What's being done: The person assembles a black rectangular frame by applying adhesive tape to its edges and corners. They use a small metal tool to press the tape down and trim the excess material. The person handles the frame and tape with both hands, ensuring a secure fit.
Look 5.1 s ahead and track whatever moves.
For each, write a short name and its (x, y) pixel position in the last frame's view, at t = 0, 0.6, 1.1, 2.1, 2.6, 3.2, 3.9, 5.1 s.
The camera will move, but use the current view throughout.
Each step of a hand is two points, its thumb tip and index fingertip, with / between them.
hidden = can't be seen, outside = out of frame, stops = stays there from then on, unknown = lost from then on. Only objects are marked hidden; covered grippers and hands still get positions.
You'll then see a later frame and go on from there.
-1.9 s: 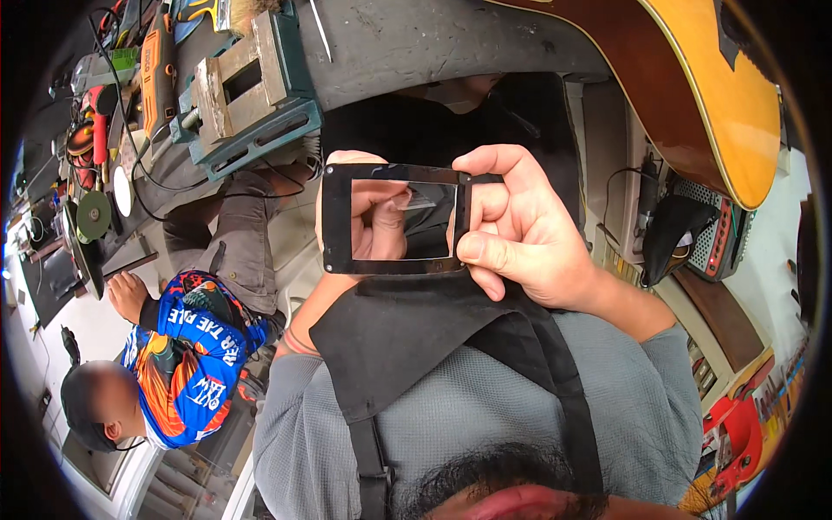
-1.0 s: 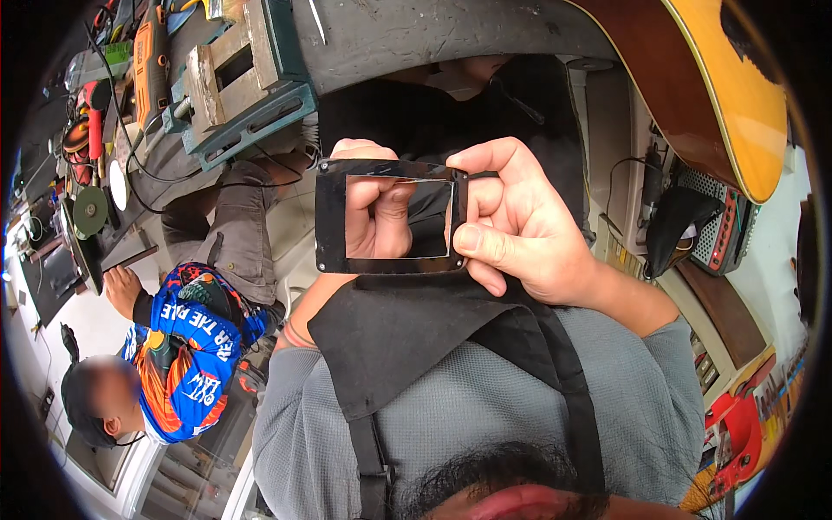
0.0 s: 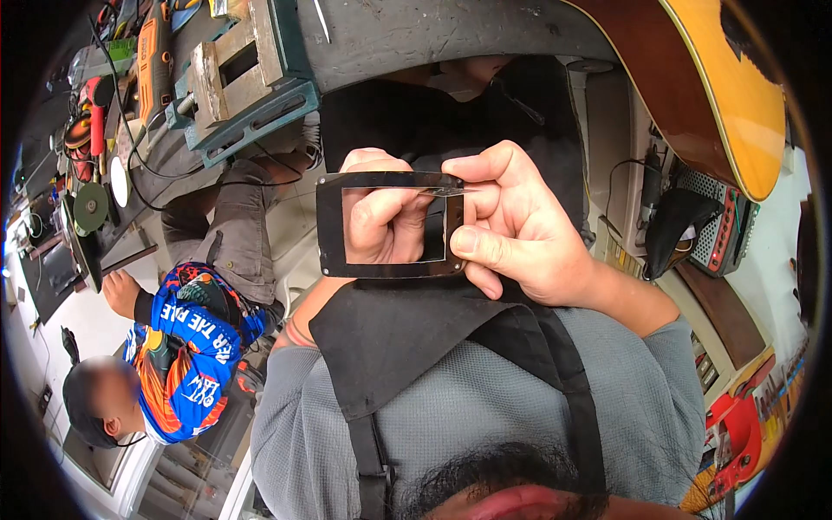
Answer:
black rectangular plastic frame: (390, 225) (381, 213) (454, 246) (432, 227) (460, 245) (453, 243) (444, 244) (449, 232)
small metal blade: (450, 191) (438, 195) (506, 215) (483, 228) (517, 245) (517, 246) (509, 246) (494, 225)
left hand: (439, 185)/(424, 185) (433, 187)/(418, 177) (495, 213)/(489, 210) (468, 218)/(474, 220) (497, 232)/(519, 232) (490, 233)/(514, 227) (484, 231)/(496, 220) (481, 212)/(481, 206)
right hand: (458, 233)/(447, 172) (448, 218)/(444, 165) (516, 254)/(508, 194) (501, 249)/(498, 187) (526, 260)/(526, 206) (523, 261)/(524, 211) (511, 261)/(515, 212) (514, 259)/(521, 202)

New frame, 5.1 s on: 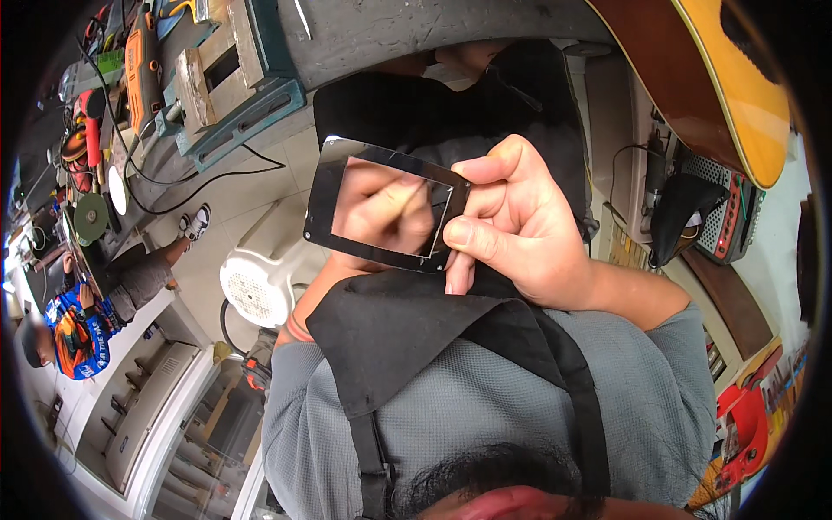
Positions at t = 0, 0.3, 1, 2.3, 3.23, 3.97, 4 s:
black rectangular plastic frame: (386, 205) (368, 206) (360, 196) (354, 207) (358, 197) (397, 262) (400, 261)
small metal blade: (438, 198) (434, 183) (423, 146) (421, 154) (400, 168) hidden hidden
left hand: (428, 186)/(417, 177) (411, 179)/(393, 172) (411, 174)/(402, 142) (407, 184)/(397, 156) (384, 190)/(369, 173) unknown
right hand: (458, 230)/(463, 171) (438, 227)/(442, 175) (433, 199)/(426, 164) (427, 206)/(422, 172) (432, 203)/(425, 155) (444, 236)/(429, 215) (450, 242)/(432, 218)

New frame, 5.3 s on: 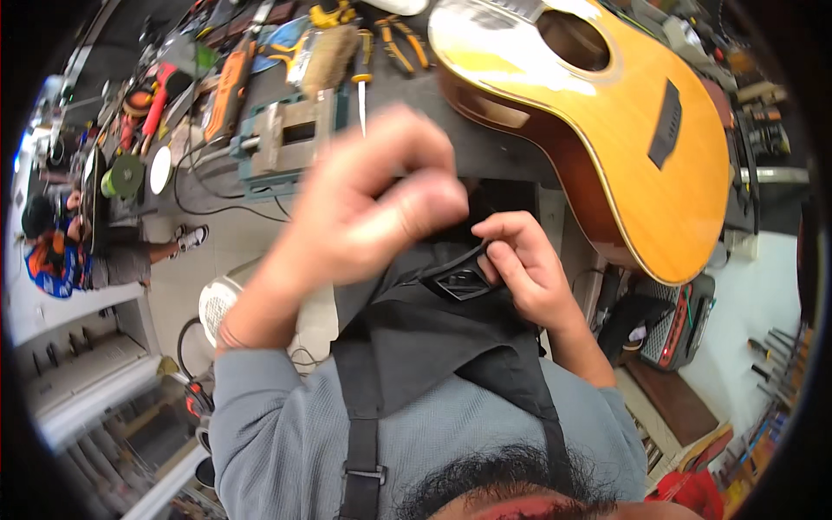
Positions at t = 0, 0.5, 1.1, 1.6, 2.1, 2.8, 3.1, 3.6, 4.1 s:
black rectangular plastic frame: (458, 270) (343, 250) (186, 185) (189, 258) (211, 267) (302, 180) (462, 126) (485, 117) (470, 114)
black guitar preamp unit: hidden (217, 57) (217, 57) (238, 45) (269, 10) (292, 50) (320, 96) (318, 108) (320, 106)
left hand: (441, 170)/(445, 153) (297, 225)/(384, 211) (160, 216)/(172, 157) (185, 290)/(171, 242) (191, 297)/(188, 247) (264, 188)/(265, 158) (413, 110)/(427, 97) (431, 108)/(431, 99) (409, 111)/(412, 100)
right hand: (490, 248)/(476, 230) (421, 210)/(377, 187) (370, 65)/(357, 59) (224, 44)/(242, 27) (215, 36)/(236, 14) (299, 64)/(297, 30) (326, 110)/(329, 67) (337, 122)/(346, 84) (350, 116)/(369, 70)

